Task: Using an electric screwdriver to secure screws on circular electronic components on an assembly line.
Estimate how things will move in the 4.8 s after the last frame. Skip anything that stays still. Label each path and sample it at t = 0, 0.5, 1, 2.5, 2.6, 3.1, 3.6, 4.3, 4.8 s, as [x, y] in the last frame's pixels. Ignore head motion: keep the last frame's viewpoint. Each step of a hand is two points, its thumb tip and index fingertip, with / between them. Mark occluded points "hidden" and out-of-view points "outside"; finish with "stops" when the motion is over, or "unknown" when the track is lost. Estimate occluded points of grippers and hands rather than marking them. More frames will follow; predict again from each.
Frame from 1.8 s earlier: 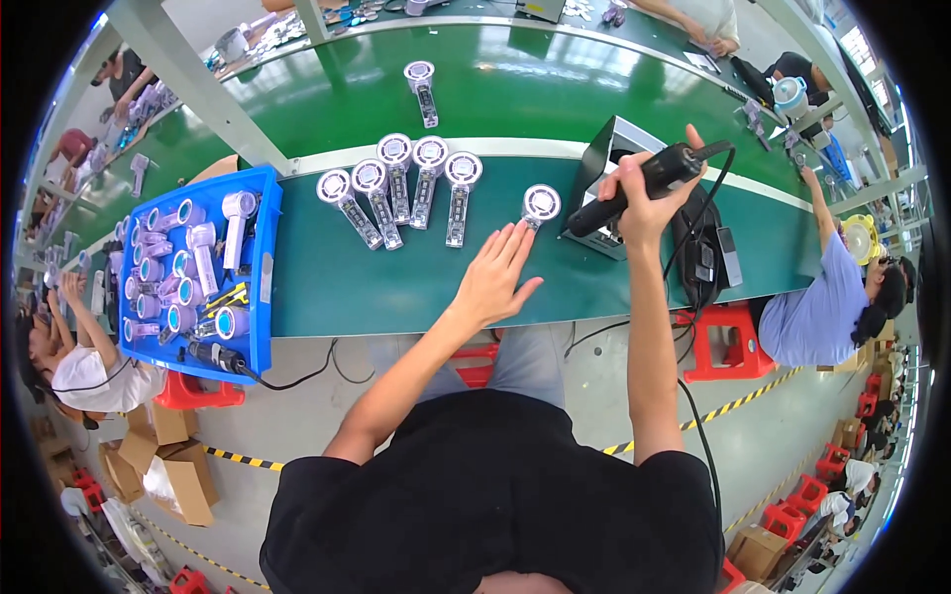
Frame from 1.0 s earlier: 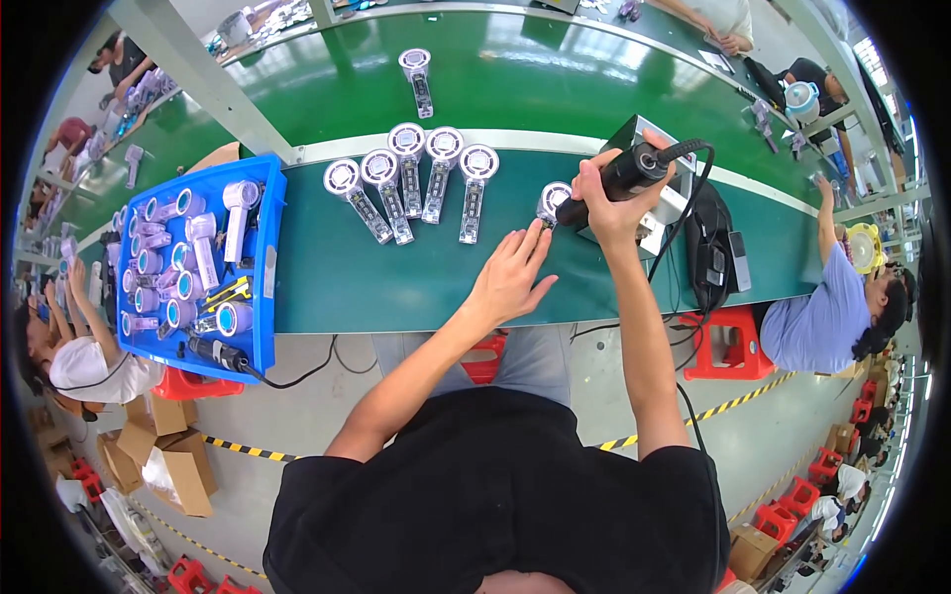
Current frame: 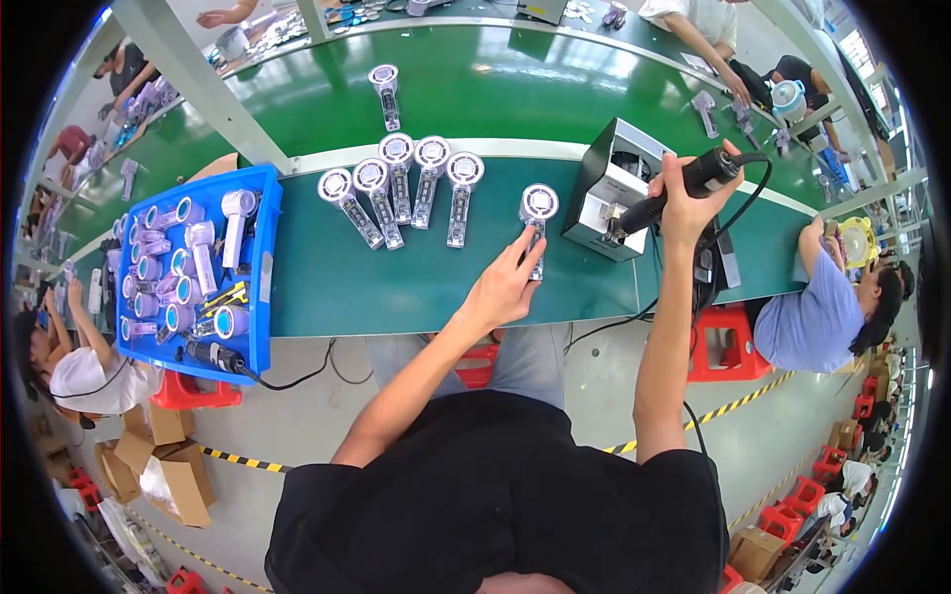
black electric screwdriver: [676, 190] [596, 176] [574, 177] [681, 186] [677, 185] [655, 202] [623, 220] [618, 238] [683, 187]
left hand: [534, 284]/[544, 242] [536, 284]/[543, 243] [537, 284]/[545, 243] [546, 268]/[550, 257] stops
right hand: [661, 156]/[722, 139] [563, 155]/[624, 124] [537, 163]/[592, 127] [665, 153]/[719, 133] [662, 150]/[714, 130] [646, 169]/[695, 145] [600, 197]/[655, 165] [593, 222]/[652, 193] [668, 154]/[730, 133]

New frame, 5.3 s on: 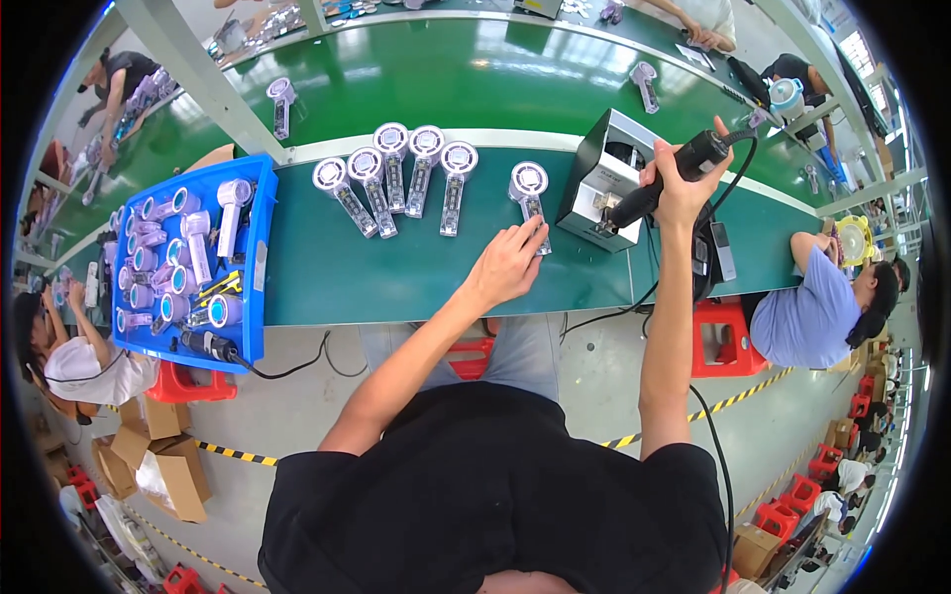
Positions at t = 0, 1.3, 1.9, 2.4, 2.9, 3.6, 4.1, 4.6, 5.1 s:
black electric screwdriver: [667, 178] [595, 227] [590, 232] [720, 273] [738, 280] [671, 183] [673, 176] [667, 175] [617, 174]
lilac handheld fan: [530, 203] [531, 201] [530, 198] [503, 75] [464, 75] stops
lilac handheld fan: [645, 85] [645, 85] [645, 85] [645, 85] [627, 73] [569, 212] [551, 210] stops
left hand: [534, 261]/[544, 228] [537, 258]/[546, 230] [535, 253]/[544, 224] [546, 101]/[555, 73] [586, 110]/[595, 102] [539, 262]/[541, 230] [547, 268]/[546, 234] stops
right hand: [656, 144]/[707, 121] [561, 214]/[622, 177] [560, 217]/[627, 186] [711, 256]/[766, 259] [729, 265]/[778, 266] [653, 150]/[709, 126] [661, 140]/[714, 116] [656, 138]/[710, 112] [602, 146]/[666, 118]

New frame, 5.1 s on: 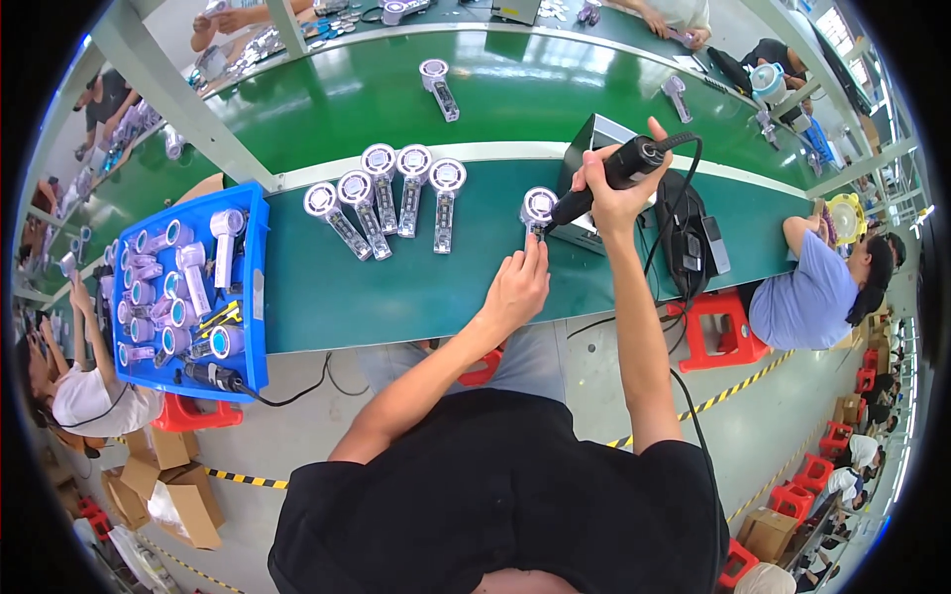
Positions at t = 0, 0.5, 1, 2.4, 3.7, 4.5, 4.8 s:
black electric screwdriver: [605, 181] [598, 180] [597, 187] [585, 176] [661, 179] [629, 219] [624, 221]
right hand: [588, 154]/[650, 121] [576, 159]/[630, 126] [572, 164]/[628, 131] [558, 153]/[616, 109] [641, 144]/[700, 118] [610, 193]/[666, 158] [604, 199]/[661, 164]

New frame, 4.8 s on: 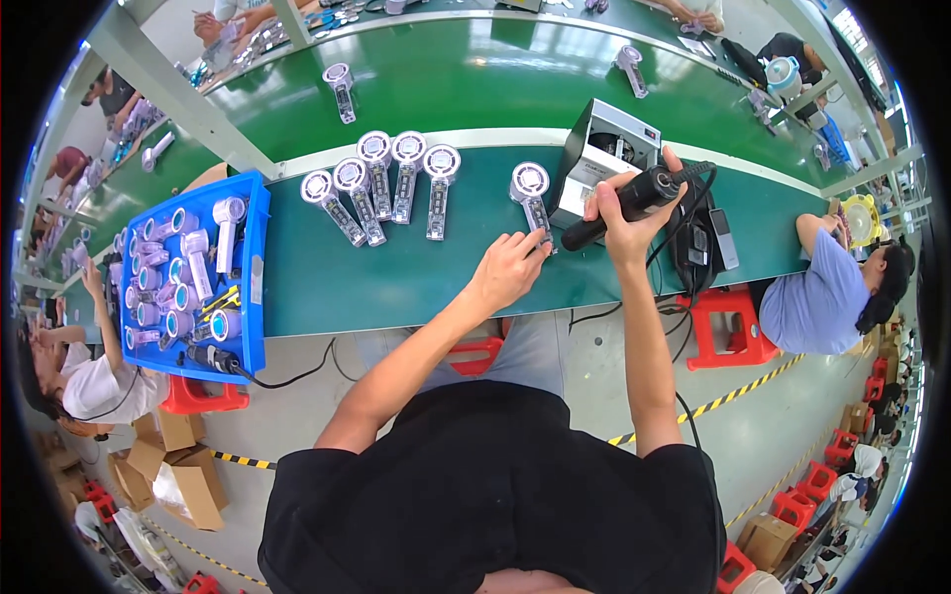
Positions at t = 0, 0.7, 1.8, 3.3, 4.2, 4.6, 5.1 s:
black electric screwdriver: [620, 208] [616, 221] [631, 193] [662, 249] [732, 215] [745, 266] [730, 269]
lilac handheld fan: [533, 203] [536, 203] [537, 202] [501, 161] [415, 84] stops
lilac handheld fan: [632, 70] [632, 70] [632, 70] [632, 70] [632, 70] [676, 41] [675, 99]
left hand: [540, 258]/[546, 247] [539, 261]/[548, 246] [540, 261]/[551, 230] [517, 221]/[526, 197] [547, 107]/[553, 71] [560, 92]/[559, 88] [513, 140]/[536, 112]
right hand: [598, 185]/[659, 148] [591, 201]/[651, 166] [615, 162]/[675, 125] [659, 222]/[716, 218] [773, 226]/[767, 216] [758, 245]/[774, 246] [746, 244]/[775, 242]

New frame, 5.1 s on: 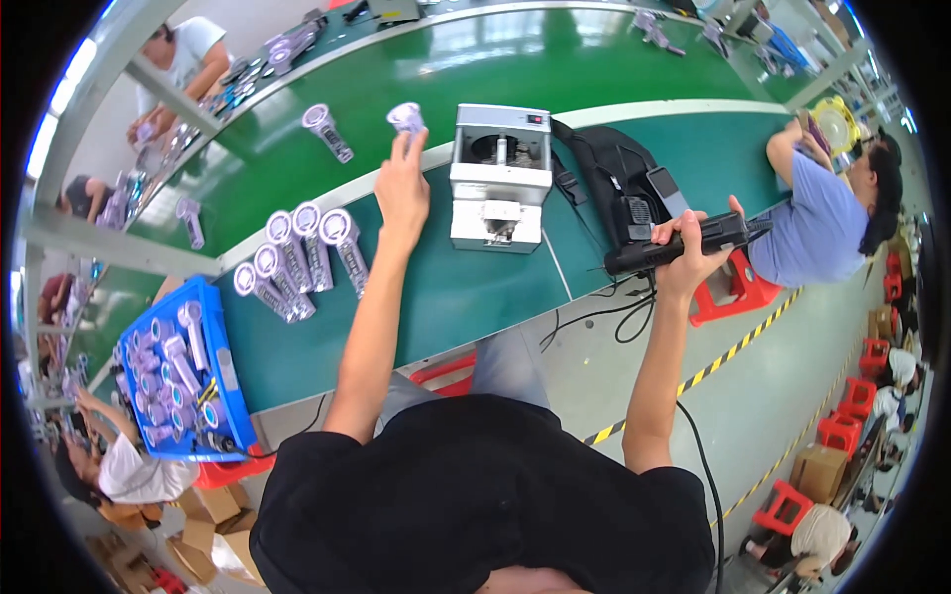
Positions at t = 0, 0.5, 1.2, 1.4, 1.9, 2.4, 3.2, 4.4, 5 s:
black electric screwdriver: [678, 244] [534, 165] [467, 189] [461, 188] [454, 197] [529, 166] [489, 183] [444, 202] [525, 165]
lilac handheld fan: [406, 128] [395, 279] [374, 279] [373, 278] [373, 270] [372, 277] stops
left hand: [411, 169]/[424, 133] [451, 292]/[439, 262] [470, 298]/[452, 261] [470, 297]/[452, 261] [470, 298]/[452, 261] [468, 298]/[451, 261] [469, 299]/[452, 261] [456, 307]/[450, 262] [465, 289]/[464, 268]
right hand: [689, 211]/[729, 195] [501, 134]/[580, 67] [439, 162]/[493, 103] [430, 167]/[472, 109] [424, 188]/[462, 136] [492, 131]/[564, 68] [453, 156]/[517, 90] [418, 185]/[461, 126] [487, 129]/[554, 64]

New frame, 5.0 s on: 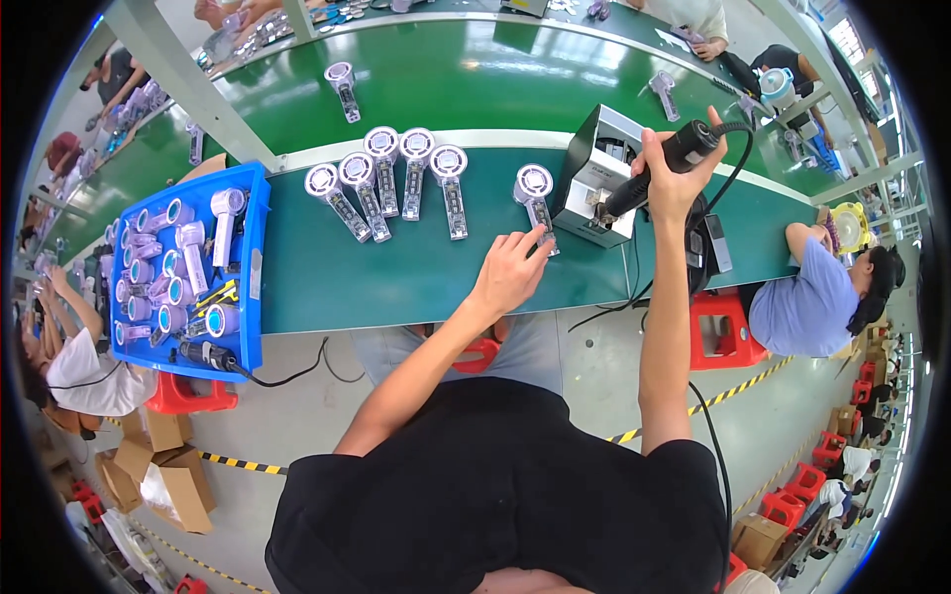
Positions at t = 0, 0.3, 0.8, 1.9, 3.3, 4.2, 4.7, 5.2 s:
black electric screwdriver: [660, 169] [660, 181] [656, 162] [617, 226] [646, 195] [610, 239] [650, 238] [652, 247]
lilac handheld fan: [538, 205] [537, 204] [537, 207] [536, 206] [539, 209] [539, 206] [532, 196] [453, 94]
left hand: [541, 261]/[550, 241] [541, 261]/[550, 247] [542, 263]/[548, 248] [542, 262]/[548, 248] [543, 265]/[555, 239] [542, 264]/[550, 244] [547, 247]/[548, 227] [478, 130]/[476, 119]
right hand: [644, 132]/[703, 109] [647, 144]/[706, 119] [644, 124]/[699, 96] [594, 209]/[653, 181] [635, 163]/[692, 132] [574, 228]/[637, 198] [635, 212]/[697, 202] [648, 226]/[706, 229]

